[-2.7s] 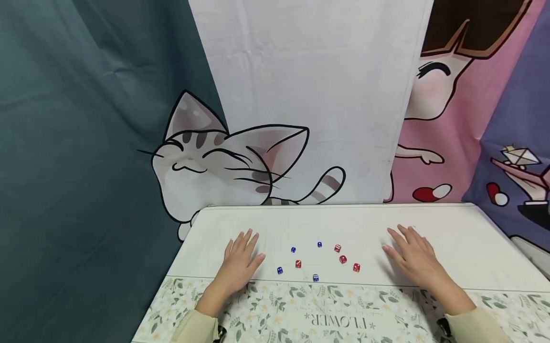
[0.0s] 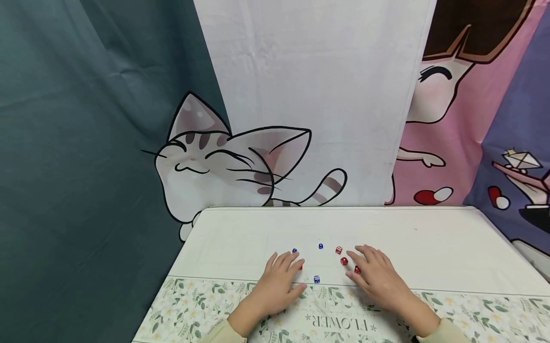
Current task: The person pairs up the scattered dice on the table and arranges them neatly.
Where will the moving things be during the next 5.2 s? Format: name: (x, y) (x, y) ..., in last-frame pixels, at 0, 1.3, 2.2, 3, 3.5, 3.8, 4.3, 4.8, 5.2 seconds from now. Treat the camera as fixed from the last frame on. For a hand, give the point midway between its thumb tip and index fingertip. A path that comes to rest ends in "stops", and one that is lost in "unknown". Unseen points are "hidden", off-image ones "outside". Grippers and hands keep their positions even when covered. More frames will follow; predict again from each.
blue die: (317, 279) (317, 279) (317, 281) (329, 289) (337, 295) (340, 300) (344, 308) stops
left hand: (304, 274) (316, 281) (311, 284) (324, 292) (333, 298) (336, 300) (339, 308) (332, 304) (304, 277)
right hand: (348, 264) (322, 281) (317, 283) (330, 292) (338, 299) (340, 302) (344, 311) (345, 315) (345, 316)

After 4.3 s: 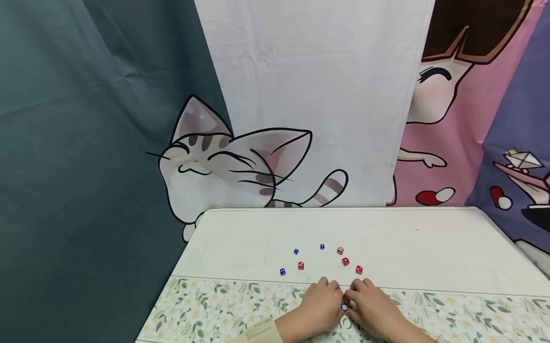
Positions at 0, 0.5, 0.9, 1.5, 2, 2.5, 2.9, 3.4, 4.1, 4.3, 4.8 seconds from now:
blue die: (283, 272) (283, 272) (283, 272) (283, 272) (283, 272) (283, 271) (287, 274) (294, 282) (305, 294) (309, 297) (319, 306)
left hand: (340, 307) (333, 304) (305, 277) (281, 270) (279, 275) (280, 276) (284, 278) (292, 285) (303, 297) (307, 300) (316, 310)

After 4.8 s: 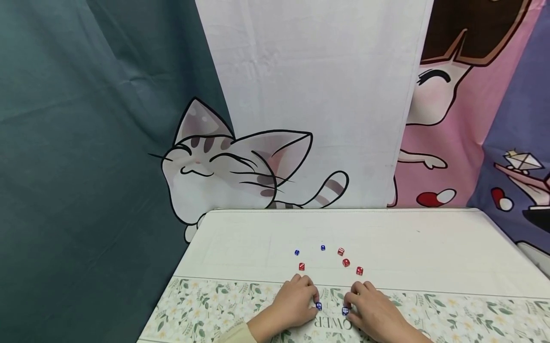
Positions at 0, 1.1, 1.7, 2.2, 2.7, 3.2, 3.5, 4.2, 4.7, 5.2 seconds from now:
blue die: (319, 306) (331, 313) (335, 315) stops
red die: (359, 271) (359, 271) (359, 271) (359, 271) (359, 271) (359, 271) (359, 271) (360, 271) (357, 273) (351, 281)
left hand: (316, 310) (329, 319) stops
right hand: (345, 316) (343, 318) (342, 320) (341, 321) (348, 295) (357, 269) (358, 271) (361, 276) (359, 278) (352, 286)

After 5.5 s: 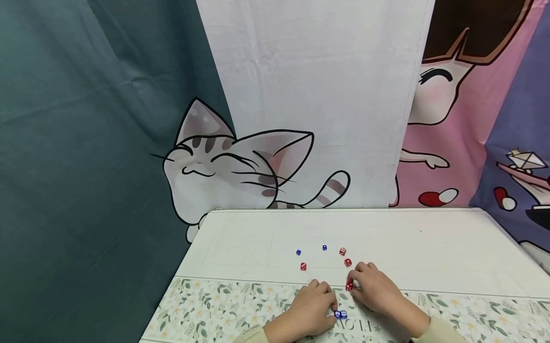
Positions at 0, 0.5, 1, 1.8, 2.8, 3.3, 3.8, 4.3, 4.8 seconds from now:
red die: (349, 287) (345, 293) (342, 296) stops
red die: (303, 267) (303, 267) (303, 267) (303, 267) (303, 267) (308, 271) (316, 280) (322, 287) (329, 293)
left hand: (335, 320) (335, 320) (332, 317) (300, 269) (302, 270) (306, 274) (314, 283) (321, 292) (329, 297)
right hand: (349, 291) (346, 298) (342, 301) stops

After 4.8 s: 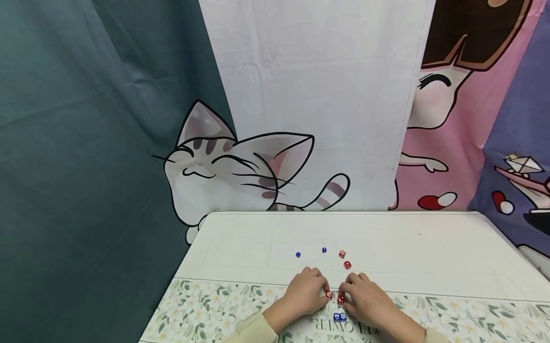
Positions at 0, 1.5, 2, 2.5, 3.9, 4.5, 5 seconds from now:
red die: (347, 265) (347, 265) (347, 265) (347, 265) (345, 276) (343, 284) (343, 287)
right hand: (341, 304) (342, 305) (349, 275) (348, 267) (347, 280) (344, 289) (345, 292)

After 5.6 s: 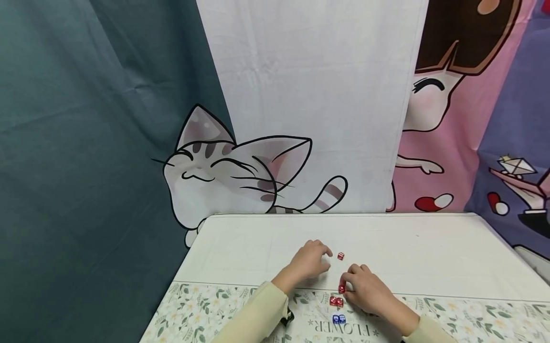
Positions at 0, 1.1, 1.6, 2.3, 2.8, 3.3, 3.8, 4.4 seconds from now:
red die: (340, 255) (340, 257) (337, 264) (331, 279) (331, 286) stops
left hand: (331, 263) (341, 260) (335, 267) (332, 282) (330, 290) stops
right hand: (343, 294) (343, 294) (343, 293) (343, 293) (339, 292) (338, 292) (335, 273) (324, 256)

